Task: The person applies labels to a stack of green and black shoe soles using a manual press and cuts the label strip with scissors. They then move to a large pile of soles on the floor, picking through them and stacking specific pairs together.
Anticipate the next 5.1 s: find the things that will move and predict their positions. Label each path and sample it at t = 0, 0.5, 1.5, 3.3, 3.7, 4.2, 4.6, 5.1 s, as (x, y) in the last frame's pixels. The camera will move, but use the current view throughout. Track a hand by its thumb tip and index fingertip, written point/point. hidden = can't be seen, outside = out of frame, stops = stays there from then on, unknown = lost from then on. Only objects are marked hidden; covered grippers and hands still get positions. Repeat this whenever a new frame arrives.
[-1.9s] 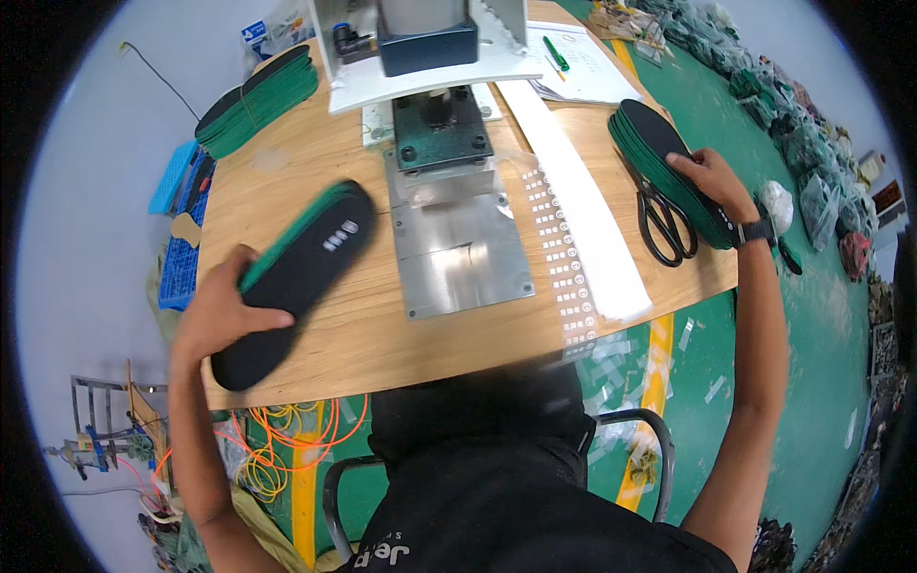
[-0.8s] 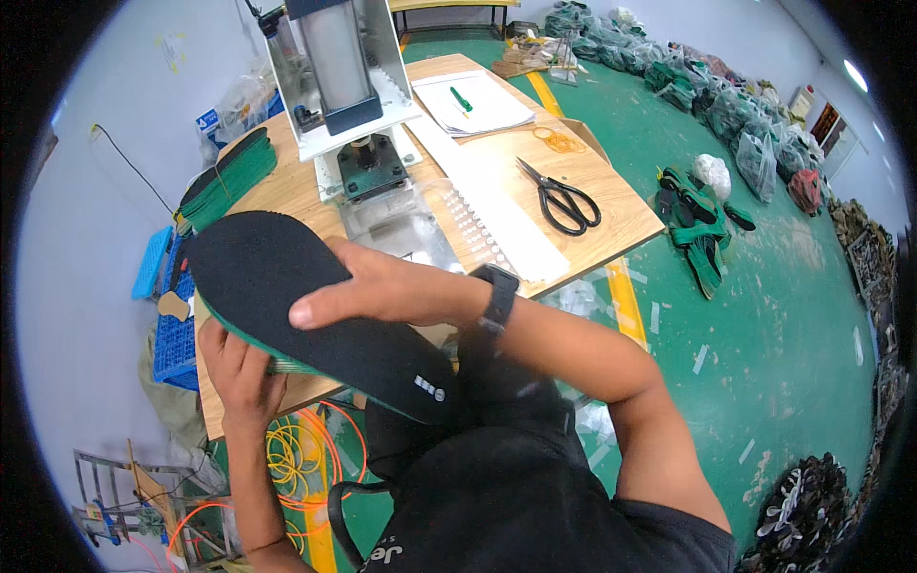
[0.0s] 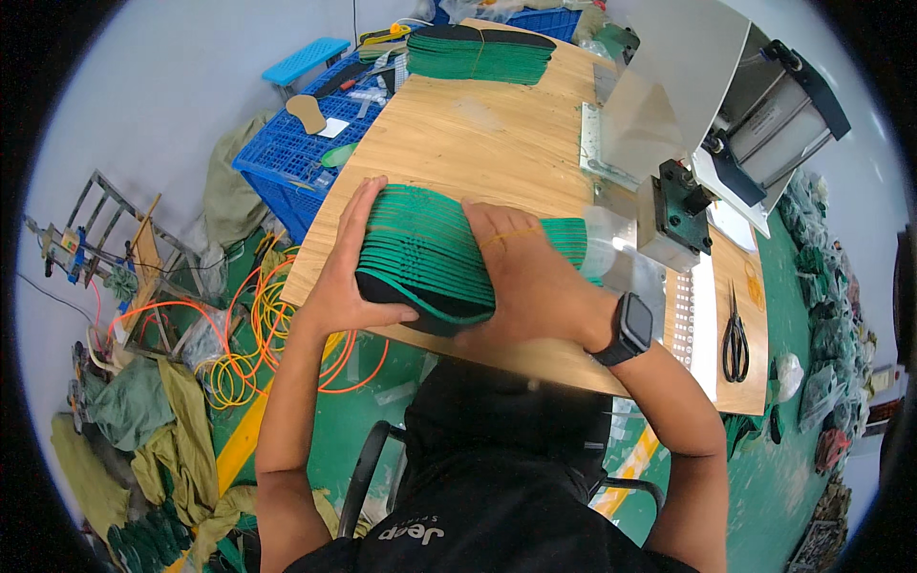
stack of green and black insoles: (458, 222) (442, 234) (345, 484) (733, 432) (725, 381) (697, 421) (718, 450) (799, 439)
stack of green and black insoles: (458, 279) (440, 291) (408, 546) (729, 472) (725, 424) (693, 460) (719, 483) (815, 428)
yellow rubber band: (513, 233) (481, 221) (430, 447) (682, 502) (686, 430) (658, 482) (652, 494) hidden
left hand: (418, 318)/(375, 180) (394, 328)/(361, 201) (383, 379)/(416, 362) (659, 492)/(718, 396) (690, 456)/(719, 360) (659, 461)/(663, 422) (626, 468)/(639, 456) (529, 149)/(533, 142)
right hand: (468, 318)/(474, 203) (448, 322)/(441, 195) outside/(355, 467) (731, 495)/(767, 447) (677, 476)/(719, 461) (692, 489)/(693, 444) (705, 511)/(711, 476) (821, 462)/(821, 451)

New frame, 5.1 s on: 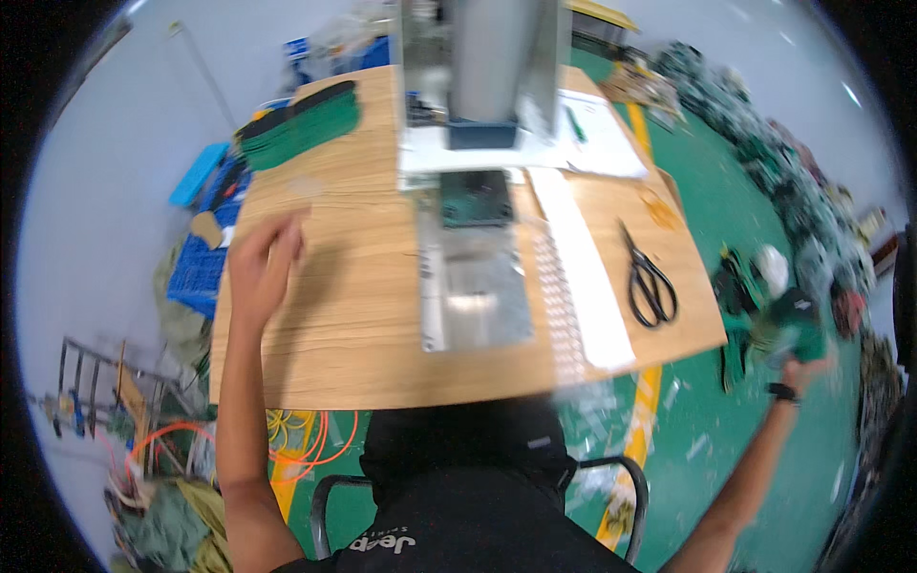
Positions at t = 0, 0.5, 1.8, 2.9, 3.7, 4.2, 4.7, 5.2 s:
stack of black-topped green insoles: (286, 120) (292, 120) (309, 277) (325, 262) (394, 348) (393, 368) (389, 347) (397, 346)
banded stack of tan and green insoles: (295, 141) (301, 142) (281, 289) (290, 276) (263, 220) stops
left hand: (292, 229)/(301, 217) (286, 106)/(278, 90) (279, 334)/(263, 301) (286, 274)/(268, 221) (348, 349)/(367, 301) (333, 404)/(336, 321) (338, 380)/(317, 308) (331, 375)/(315, 318)
right hand: (822, 348)/(818, 335) (725, 367)/(730, 363) (287, 372)/(311, 290) (312, 306)/(318, 271) (439, 386)/(429, 333) (432, 391)/(397, 332) (458, 368)/(456, 306) (478, 372)/(480, 317)

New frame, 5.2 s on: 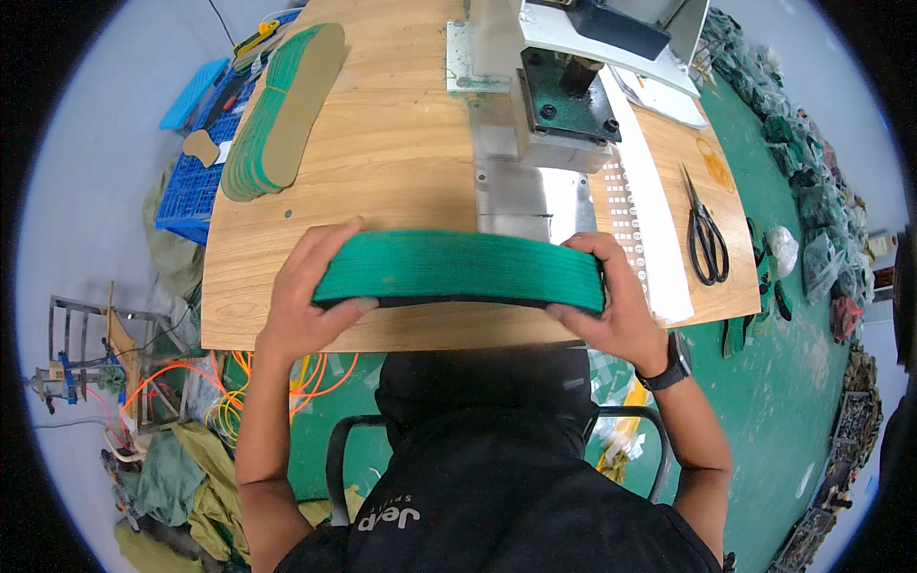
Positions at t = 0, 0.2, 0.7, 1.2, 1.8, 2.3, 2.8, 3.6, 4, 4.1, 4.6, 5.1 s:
stack of black-topped green insoles: (458, 268) (466, 276) (472, 276) (471, 279) (469, 273) (464, 207) (463, 182) (475, 193) stops
clear label strip: (620, 208) (620, 208) (620, 208) (620, 208) (620, 208) (620, 208) (620, 208) (641, 265) (706, 324) (707, 332) (663, 314) (630, 325)
black scissors: (704, 233) (704, 233) (704, 233) (704, 233) (704, 233) (704, 233) (704, 233) (704, 233) (704, 233) (704, 233) (692, 231) (688, 322)
left hand: (369, 302)/(355, 226) (370, 276)/(365, 224) (293, 236)/(362, 219) (375, 338)/(361, 232) (365, 324)/(338, 211) (366, 257)/(345, 155) (369, 230)/(348, 135) (530, 294)/(540, 274) (627, 315)/(622, 295) (621, 312)/(618, 300) (596, 291)/(600, 295) (579, 297)/(584, 298)
right hand: (555, 309)/(567, 244) (572, 282)/(572, 243) (612, 270)/(593, 227) (560, 324)/(586, 245) (568, 316)/(596, 241) (555, 237)/(587, 174) (548, 205)/(578, 160) (608, 155)/(616, 145) (658, 266)/(650, 272) (673, 259)/(664, 265) (701, 254)/(717, 231) (675, 367)/(692, 296)

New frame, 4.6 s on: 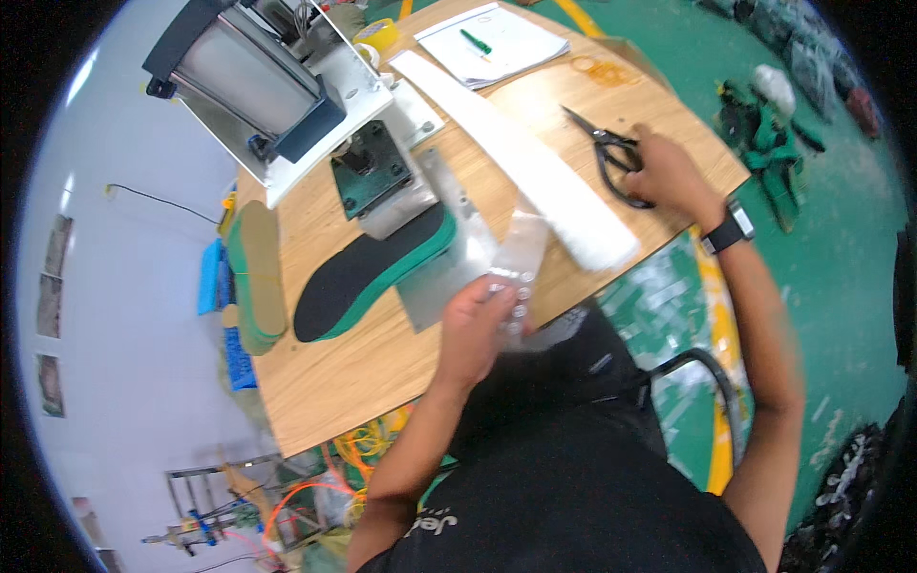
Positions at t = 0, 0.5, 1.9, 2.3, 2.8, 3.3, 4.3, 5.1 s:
clear label strip: (516, 294) (497, 324) (509, 358) (502, 345) (468, 348) (458, 300) (428, 282) (449, 297)
black scissors: (613, 152) (621, 259) (587, 361) (682, 239) (603, 133) stops
left hand: (503, 291)/(516, 290) (488, 306)/(506, 299) (523, 333)/(522, 341) (519, 319)/(518, 312) (462, 337)/(482, 319) (366, 284)/(336, 238) (387, 285)/(360, 238) (338, 270)/(337, 259)
right hand: (636, 166)/(638, 131) (619, 319)/(617, 227) (595, 420)/(573, 333) (652, 263)/(662, 219) (523, 313)/(515, 279) (471, 290)/(477, 309) (436, 243)/(433, 263) (472, 288)/(466, 308)

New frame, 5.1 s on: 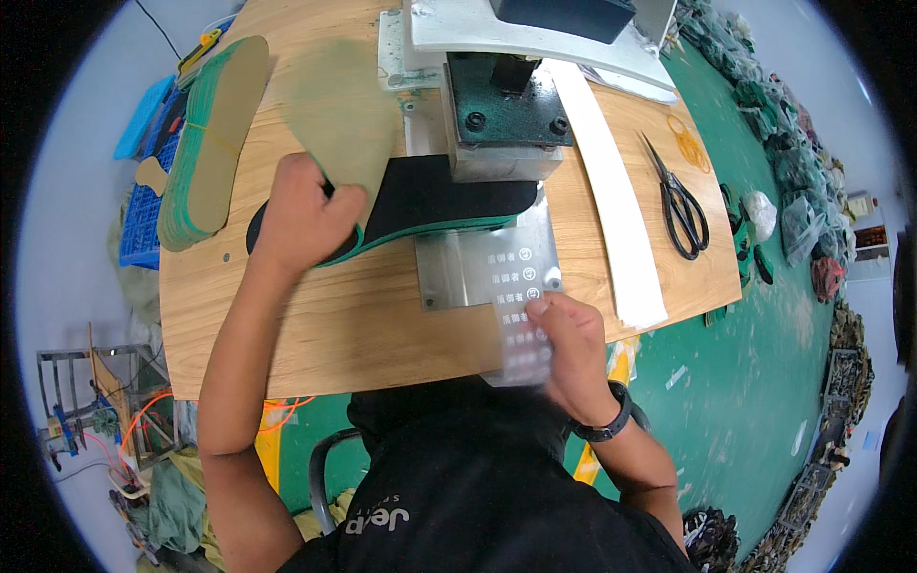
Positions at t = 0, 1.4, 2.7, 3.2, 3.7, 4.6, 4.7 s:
stack of black-topped green insoles: (384, 203) (393, 194) (401, 193) (367, 205) stops
clear label strip: (519, 301) (492, 285) (501, 286) (507, 283) (498, 285) stops
left hand: (356, 186)/(359, 169) (402, 212)/(394, 161) (418, 228)/(403, 163) (336, 170)/(352, 149) (349, 178)/(361, 163) (334, 175)/(341, 168) (336, 176)/(342, 170)
right hand: (532, 296)/(514, 313) (511, 283)/(492, 294) (516, 216)/(496, 244) (525, 228)/(511, 247) (507, 215)/(495, 243) stops

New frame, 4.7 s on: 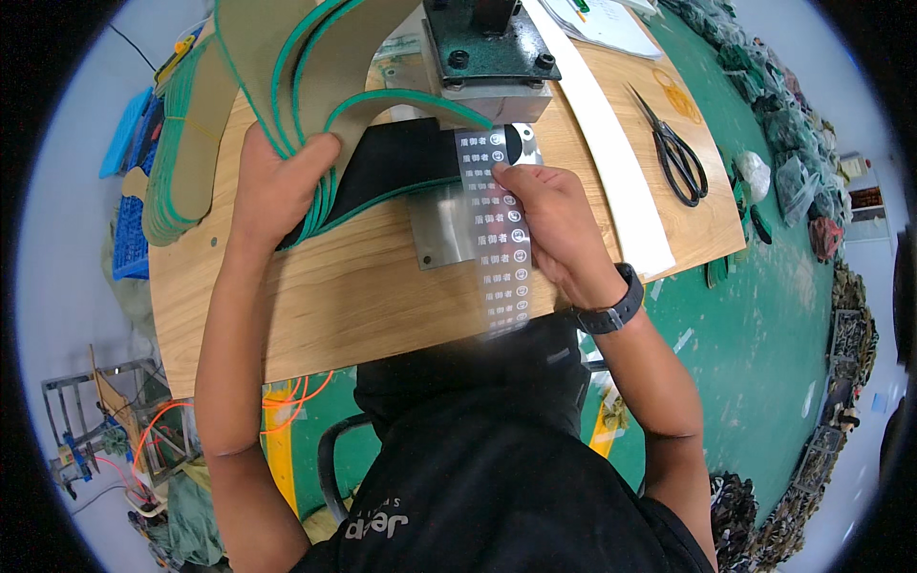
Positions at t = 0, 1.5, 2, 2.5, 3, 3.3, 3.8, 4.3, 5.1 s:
stack of black-topped green insoles: (358, 172) (362, 170) (370, 165) (388, 161) (359, 173) (362, 171) (391, 159) (361, 174) (383, 157)
clear label strip: (499, 232) (501, 238) (497, 246) (525, 249) (493, 241) (491, 246) (511, 251) (494, 246) (491, 248)
left hand: (325, 134)/(331, 129) (344, 148)/(359, 105) (344, 140)/(353, 99) (394, 176)/(380, 125) (332, 144)/(339, 110) (344, 145)/(349, 107) (393, 184)/(381, 94) (346, 143)/(343, 121) (368, 166)/(364, 118)
right hand: (502, 170)/(493, 194) (501, 171)/(492, 197) (496, 165)/(488, 195) (543, 176)/(529, 190) (497, 177)/(491, 206) (490, 173)/(485, 208) (524, 183)/(514, 199) (491, 177)/(487, 208) (504, 174)/(490, 202)

